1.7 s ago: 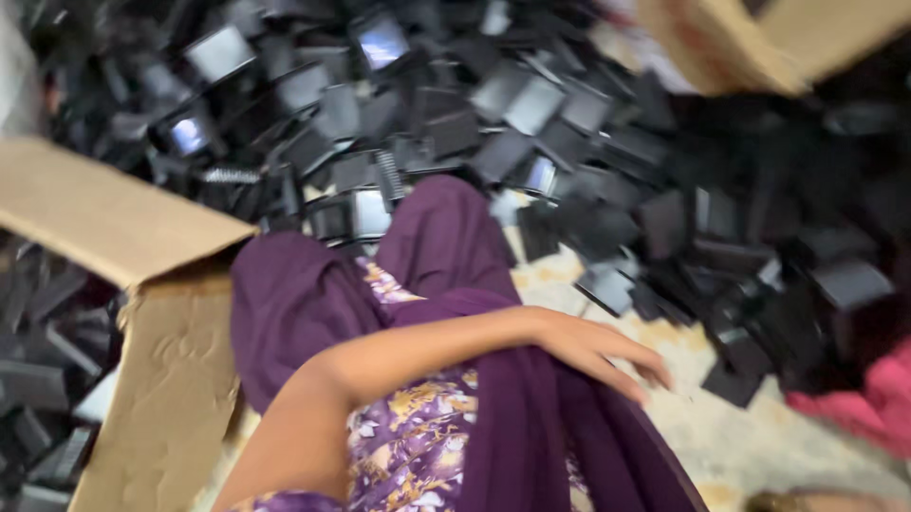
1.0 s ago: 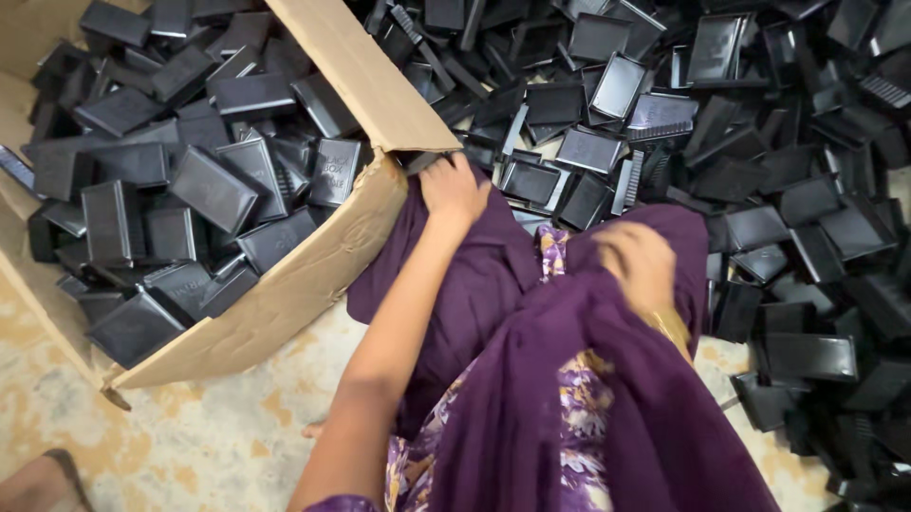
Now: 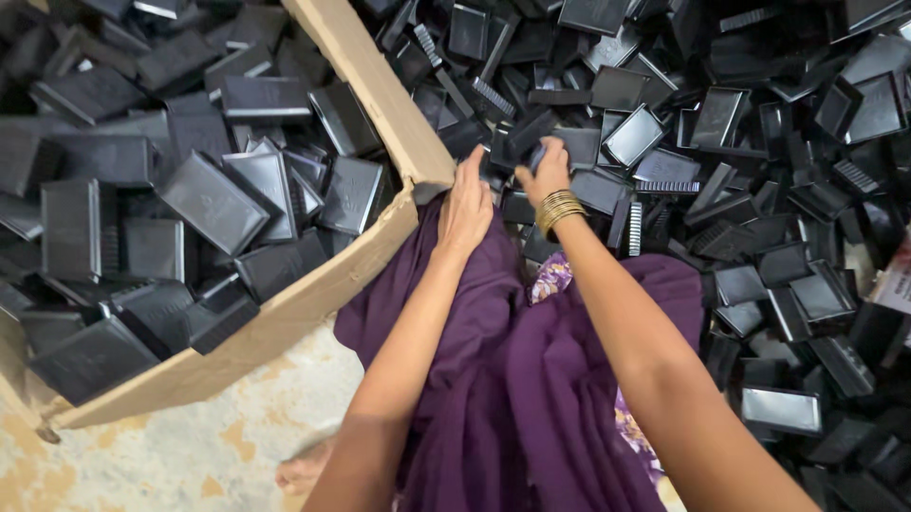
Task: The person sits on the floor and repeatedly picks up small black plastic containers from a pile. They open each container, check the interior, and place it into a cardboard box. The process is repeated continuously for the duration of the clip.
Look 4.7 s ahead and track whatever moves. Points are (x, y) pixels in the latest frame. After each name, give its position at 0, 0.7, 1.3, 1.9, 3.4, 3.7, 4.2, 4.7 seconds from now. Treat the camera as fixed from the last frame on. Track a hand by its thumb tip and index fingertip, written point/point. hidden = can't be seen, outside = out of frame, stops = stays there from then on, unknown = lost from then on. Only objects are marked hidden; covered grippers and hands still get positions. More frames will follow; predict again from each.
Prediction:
black plastic container: (530, 135) (651, 323) (558, 225) (558, 219) (547, 258) (531, 187) hidden hidden
black plastic container: hidden hidden hidden hidden hidden hidden (620, 214) (569, 216)
left hand: (484, 182)/(478, 144) (525, 151)/(528, 135) (525, 202)/(534, 183) (519, 195)/(549, 180) (524, 203)/(528, 223) (463, 193)/(501, 188) (496, 190)/(510, 193) (542, 192)/(571, 196)
right hand: (518, 159)/(546, 124) (635, 349)/(665, 324) (568, 265)/(585, 224) (553, 259)/(579, 217) (543, 286)/(556, 263) (536, 238)/(540, 208) (597, 241)/(630, 198) (588, 227)/(597, 210)

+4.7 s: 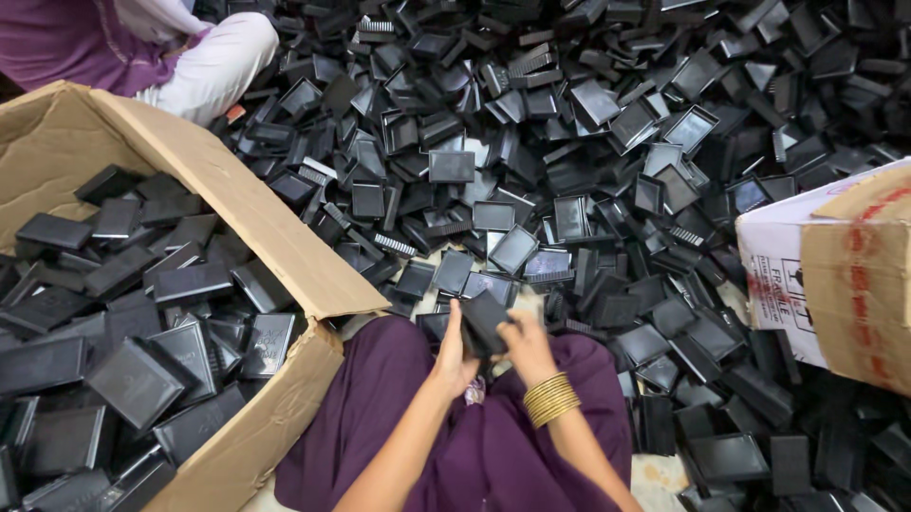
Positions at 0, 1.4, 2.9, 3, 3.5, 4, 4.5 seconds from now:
black plastic container: (485, 321) (481, 325) (469, 370) (456, 383) (24, 395) outside outside
black plastic container: hidden hidden hidden hidden (597, 264) (561, 350) (560, 358)
left hand: (453, 306)/(481, 304) (462, 305)/(486, 302) (468, 342)/(458, 344) (447, 357)/(430, 348) (224, 359)/(124, 388) (461, 327)/(470, 303) (464, 307)/(466, 302)
right hand: (506, 326)/(511, 311) (480, 353)/(497, 308) (482, 383)/(488, 368) (486, 389)/(486, 377) (563, 296)/(582, 283) (609, 368)/(605, 351) (559, 395)/(586, 357)

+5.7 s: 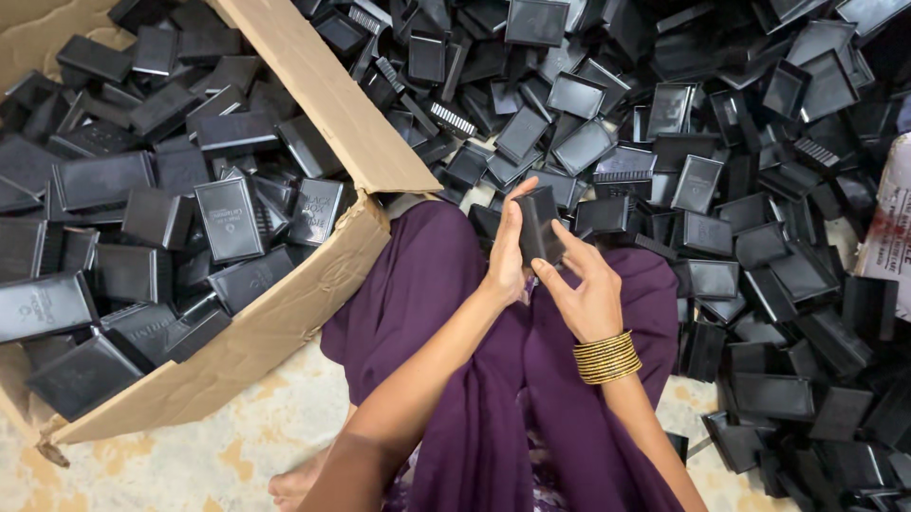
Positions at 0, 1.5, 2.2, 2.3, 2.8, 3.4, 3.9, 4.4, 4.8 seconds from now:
black plastic container: (538, 225) (109, 179) stops
black plastic container: hidden hidden (509, 207) (523, 228) (533, 229) (536, 255) (513, 264) (177, 234) (137, 297)
black plastic container half: hidden (602, 195) (613, 213) (563, 215) hidden hidden hidden hidden hidden
left hand: (507, 204)/(533, 182) (324, 226)/(345, 182) (511, 221)/(519, 196) (513, 224)/(524, 203) (504, 211)/(525, 194) (514, 213)/(517, 215) (477, 206)/(491, 234) (426, 220)/(445, 205) (454, 204)/(473, 207)
right hand: (538, 263)/(558, 221) (589, 233)/(586, 212) (580, 240)/(606, 233) (552, 242)/(579, 229) (519, 257)/(546, 218) (531, 274)/(542, 240) (509, 283)/(523, 261) (423, 199)/(404, 163) (557, 126)/(585, 77)

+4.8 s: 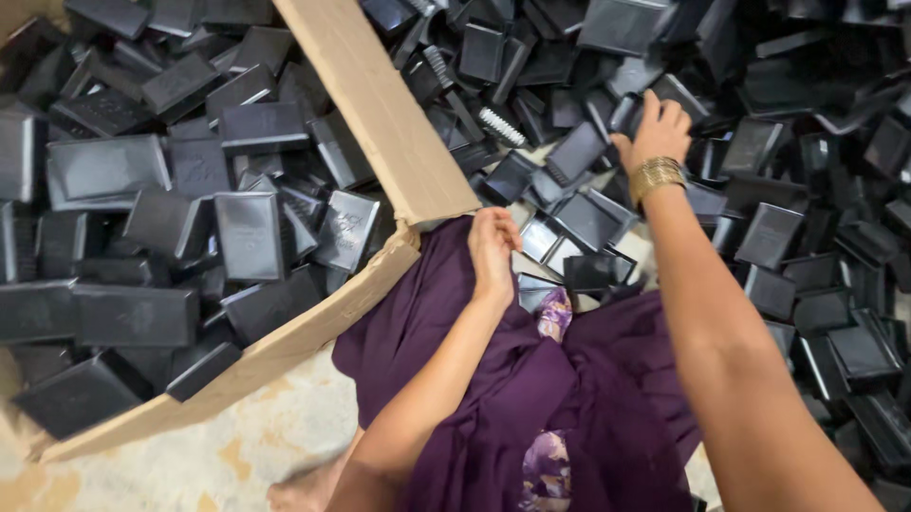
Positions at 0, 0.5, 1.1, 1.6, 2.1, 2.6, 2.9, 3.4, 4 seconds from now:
black plastic container: (633, 117) (670, 241) (723, 331) (587, 272) (578, 276) (545, 296) (295, 159) (176, 236) (176, 236)
left hand: (488, 213)/(508, 219) (550, 208)/(539, 175) (569, 199)/(555, 146) (577, 268)/(583, 220) (551, 255)/(562, 244) (489, 225)/(520, 255) (460, 227)/(500, 229) (499, 210)/(520, 208) (497, 205)/(530, 189)
right hand: (609, 136)/(652, 85) (654, 247)/(687, 228) (675, 347)/(724, 311) (578, 316)/(616, 258) (571, 324)/(613, 271) (546, 319)/(568, 304) (432, 272)/(461, 204) (676, 286)/(702, 279) (590, 304)/(601, 273)

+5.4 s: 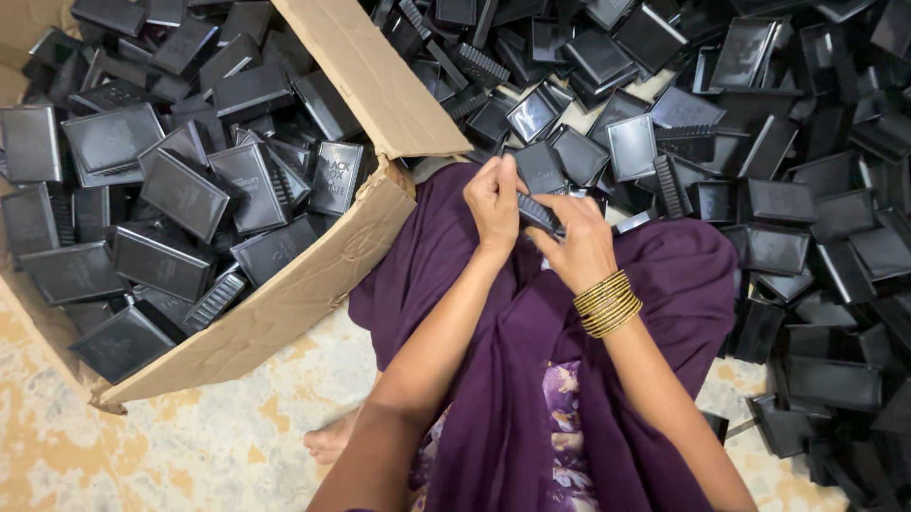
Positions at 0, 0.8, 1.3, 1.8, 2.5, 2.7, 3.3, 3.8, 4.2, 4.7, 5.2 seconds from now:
black plastic container: (538, 213) (218, 135) (201, 209) (201, 209) (201, 209) (201, 209) hidden hidden hidden hidden hidden
black plastic container: hidden hidden (525, 181) (514, 174) (188, 201) (198, 208) stops
black plastic container half: hidden hidden hidden hidden (634, 157) (685, 239) (663, 234) (692, 188) (608, 194) (626, 187) (600, 194)
black plastic container: hidden hidden hidden hidden hidden hidden (592, 205) (596, 227) (564, 180) (548, 196) (557, 208)
left hand: (499, 154)/(515, 180) (435, 174)/(469, 164) (527, 159)/(519, 159) (503, 168)/(528, 143) (437, 160)/(451, 126) (572, 227)/(571, 193) (608, 226)/(575, 188) (600, 225)/(595, 161) (567, 185)/(598, 170) (549, 170)/(562, 135) (566, 185)/(579, 152)
right hand: (532, 231)/(541, 199) (467, 170)/(469, 127) (517, 208)/(534, 143) (570, 157)/(587, 119) (675, 180)/(664, 181) (732, 252)/(715, 252) (668, 267)/(692, 250) (667, 231)/(698, 219) (596, 236)/(628, 192) (600, 228)/(638, 172) (582, 232)/(615, 177)

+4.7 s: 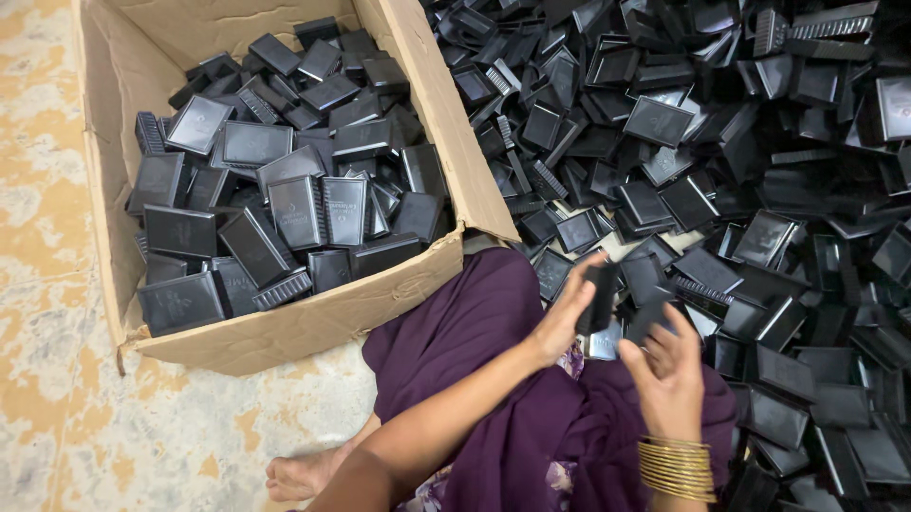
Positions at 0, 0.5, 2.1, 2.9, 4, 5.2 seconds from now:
black plastic container half: (651, 316) (626, 315) hidden hidden hidden hidden
black plastic container: (599, 296) (607, 306) (207, 233) stops
black plastic container: hidden hidden hidden (551, 279) (572, 290) (558, 310)
left hand: (588, 281)/(604, 257) (599, 297)/(616, 275) (489, 255)/(519, 257) (534, 241)/(559, 235) (557, 250)/(584, 246) (533, 257)/(541, 278)
right hand: (621, 344)/(663, 307) (603, 343)/(642, 305) (550, 246)/(563, 228) (631, 288)/(642, 286) (557, 313)/(593, 280) (553, 337)/(571, 321)

